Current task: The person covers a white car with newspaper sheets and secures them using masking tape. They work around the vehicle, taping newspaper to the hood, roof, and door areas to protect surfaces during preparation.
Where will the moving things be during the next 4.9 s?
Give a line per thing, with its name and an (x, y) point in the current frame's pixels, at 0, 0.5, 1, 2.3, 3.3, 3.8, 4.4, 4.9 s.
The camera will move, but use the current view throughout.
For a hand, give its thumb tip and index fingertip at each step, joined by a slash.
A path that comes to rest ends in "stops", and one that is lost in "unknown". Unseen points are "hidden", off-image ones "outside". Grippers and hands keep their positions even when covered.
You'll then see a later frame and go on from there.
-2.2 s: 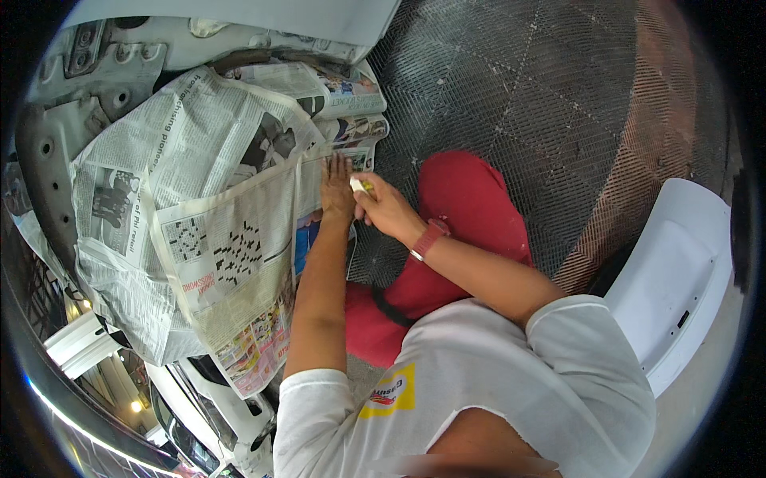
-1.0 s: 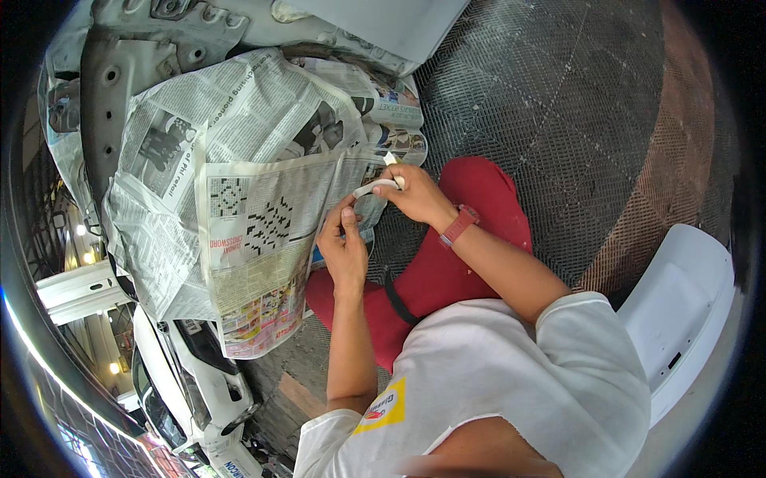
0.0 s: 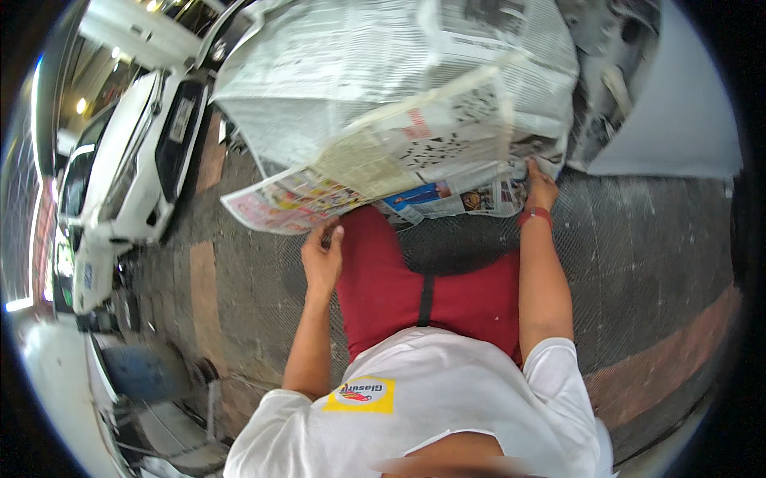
masking tape roll: (498, 209) (446, 238) (418, 245) (468, 251) (470, 258) (473, 259) (483, 260) (431, 264)
newspaper sheet with comics and crossword: (383, 161) (383, 161) (383, 161) (400, 145) (397, 146) (395, 149) (375, 149) (382, 156)
left hand: (340, 229)/(334, 218) (381, 238)/(378, 218) (361, 240)/(358, 244) (253, 131)/(247, 126) (246, 139)/(261, 123) (262, 134)/(269, 126) (226, 141)/(237, 129) (423, 260)/(421, 251)
right hand: (531, 158)/(532, 171) (446, 258)/(456, 211) (409, 268)/(409, 260) (464, 259)/(465, 259) (467, 262)/(469, 263) (469, 265)/(471, 267) (476, 270)/(477, 258) (430, 287)/(434, 233)

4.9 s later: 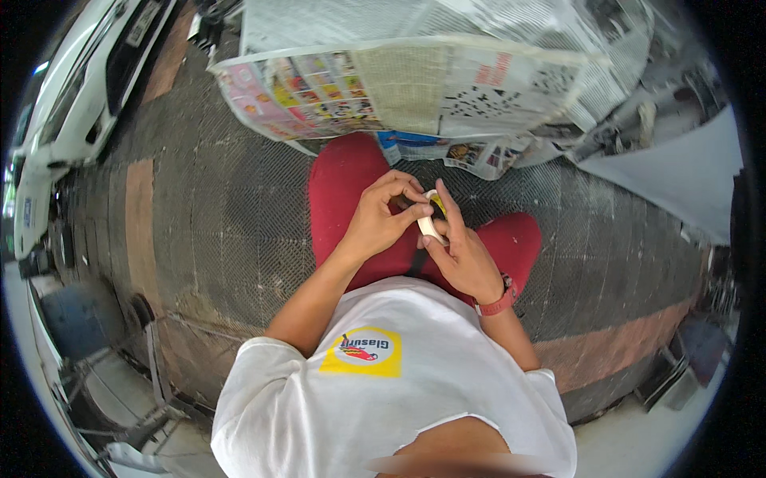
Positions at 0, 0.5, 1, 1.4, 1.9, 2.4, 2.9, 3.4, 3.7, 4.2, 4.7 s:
masking tape roll: (433, 216) (420, 225) (459, 214) (449, 218) (453, 221) (451, 222) (449, 219) (440, 207) (427, 200) (432, 186) (411, 198)
newspaper sheet with comics and crossword: (401, 86) (401, 86) (401, 86) (402, 82) (422, 79) (424, 79) (439, 76) (418, 79) stops
left hand: (424, 210)/(423, 199) (387, 196)/(384, 191) (269, 141)/(253, 138) (285, 98)/(268, 94) (323, 80)/(314, 68) (329, 79)/(327, 72) (327, 79)/(333, 75) (346, 150)/(333, 134) (418, 206)/(414, 191) (417, 198)/(415, 166) (392, 172)/(387, 168)
right hand: (429, 241)/(444, 184) (416, 224)/(415, 224) (457, 223)/(454, 221) (451, 223)/(447, 223) (453, 225)/(451, 227) (451, 224)/(449, 226) (449, 222)/(447, 225) (440, 223)/(459, 177) (429, 225)/(438, 173) (424, 214)/(456, 150) (421, 208)/(417, 184)

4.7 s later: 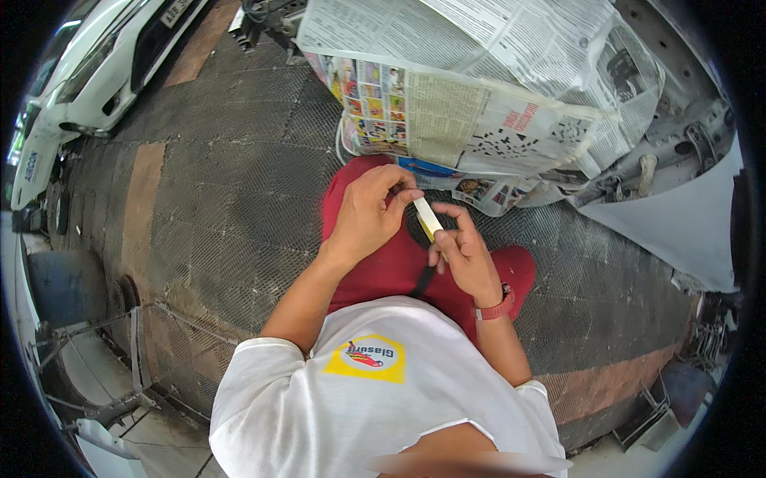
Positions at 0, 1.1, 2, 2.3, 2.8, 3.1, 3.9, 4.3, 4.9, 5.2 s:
masking tape roll: (429, 222) (469, 231) (488, 247) (489, 248) (472, 236) (537, 252) (533, 322) (519, 434) (560, 408) (577, 410)
left hand: (415, 195)/(411, 192) (307, 35)/(300, 48) (257, 24)/(259, 35) (263, 24)/(250, 13) (251, 14)/(248, 8) (247, 26)/(244, 21) (270, 78)/(247, 76) (410, 381)/(386, 343) unknown
right hand: (436, 232)/(434, 210) (469, 238)/(466, 239) (477, 251)/(477, 249) (474, 243)/(475, 240) (458, 235)/(458, 229) (521, 249)/(535, 237) (519, 320)/(538, 305) (516, 435)/(525, 428) (554, 410)/(565, 397) (576, 409)/(578, 399)

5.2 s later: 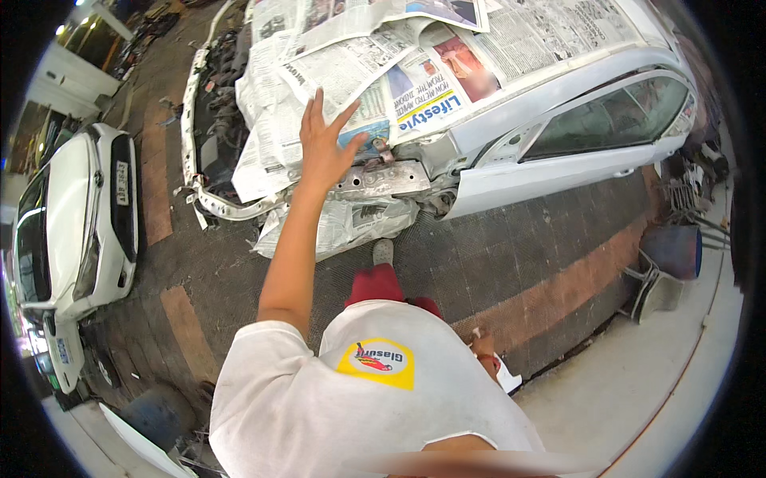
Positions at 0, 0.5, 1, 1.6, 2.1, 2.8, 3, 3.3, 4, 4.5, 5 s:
masking tape roll: (476, 333) (483, 311) (483, 338) (545, 266) (522, 288) (525, 283) (505, 281) (507, 212) outside outside (652, 75)
newspaper section with portrait and blue photo: (383, 18) (388, 36) (394, 57) (484, 205) (492, 260) (524, 256) (484, 238) (356, 230) (131, 143) (220, 19) outside
loose newspaper sheet with text: (341, 69) (341, 69) (341, 69) (341, 69) (341, 69) (341, 69) (341, 69) (341, 69) (337, 1) outside (595, 57)
left hand: (363, 135)/(357, 105) (448, 51)/(436, 21) outside (497, 226)/(518, 200) (461, 294)/(468, 279) (529, 317)/(509, 269) (481, 300)/(458, 262) (269, 276)/(270, 253) (143, 204)/(129, 186) (211, 91)/(201, 71) (508, 34)/outside
right hand: (471, 333)/(479, 326) (479, 311)/(490, 304) (480, 334)/(490, 328) (533, 280)/(542, 251) (507, 286)/(497, 272) (489, 338)/(506, 282) (473, 352)/(478, 290) (478, 272)/(483, 219) (387, 8)/(380, 6) outside (635, 94)/(637, 91)

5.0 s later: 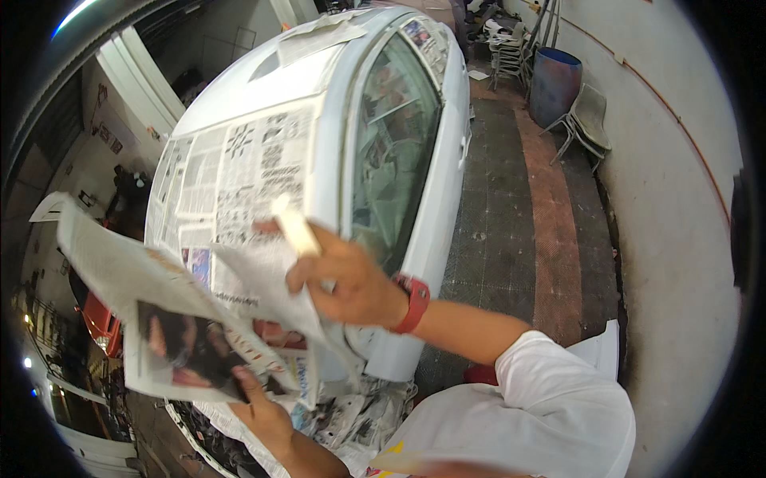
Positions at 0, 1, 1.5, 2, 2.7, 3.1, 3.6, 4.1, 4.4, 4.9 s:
masking tape roll: (294, 227) (530, 78) hidden hidden outside (363, 4) (385, 11) (414, 22) (437, 33) (502, 115)
newspaper section with portrait and blue photo: (174, 317) (290, 26) outside (309, 29) (342, 13) stops
loose newspaper sheet with text: (273, 284) outside hidden hidden hidden hidden hidden hidden hidden hidden
Star newspaper with sports page: hidden hidden (381, 3) (381, 3) (381, 3) (356, 12) (393, 6) (446, 4) (478, 82) (519, 133)
left hand: (235, 373)/(210, 355) (256, 8)/(217, 17) outside (323, 37)/(300, 42) outside outside (424, 5)/(417, 2) (449, 13)/(428, 17) (491, 84)/(484, 89) (531, 131)/(517, 142)
right hand: (308, 273)/(300, 283) (528, 87)/(524, 69) (549, 192)/(556, 194) (550, 180)/(554, 183) outside (363, 14)/(357, 11) unknown

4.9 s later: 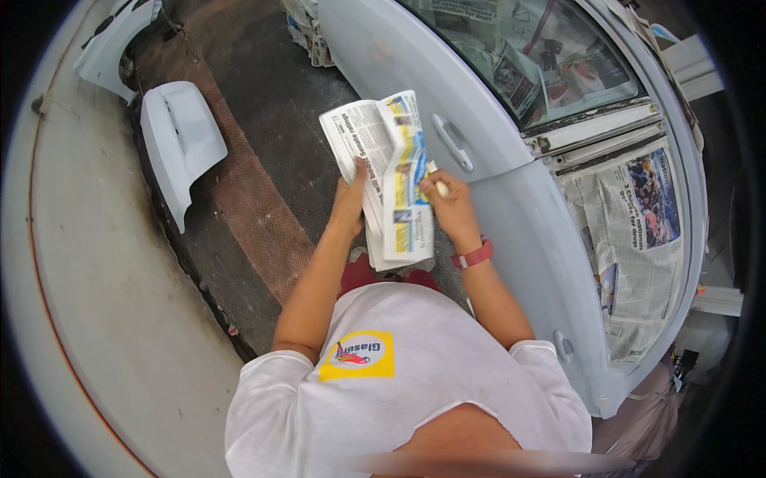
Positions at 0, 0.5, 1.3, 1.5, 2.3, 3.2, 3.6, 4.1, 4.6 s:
masking tape roll: (437, 182) hidden hidden hidden hidden hidden hidden (558, 251) (463, 227)
Star newspaper with sports page: (389, 179) (532, 133) (457, 186) (530, 179) (556, 396) (592, 398) (606, 309) (476, 211) (422, 179)
Lifestyle newspaper section with handbag photos: hidden (418, 165) (390, 160) (397, 149) hidden hidden hidden hidden hidden
left hand: (362, 154)/(378, 159) (381, 168)/(385, 157) (385, 163)/(392, 154) (339, 140)/(340, 128) unknown
right hand: (419, 183)/(419, 188) (580, 174)/(568, 160) (499, 226)/(502, 220) (586, 237)/(586, 231) (554, 459)/(562, 455) (594, 431)/(591, 426) (625, 350)/(624, 327) (507, 245)/(535, 234) (424, 225)/(442, 207)

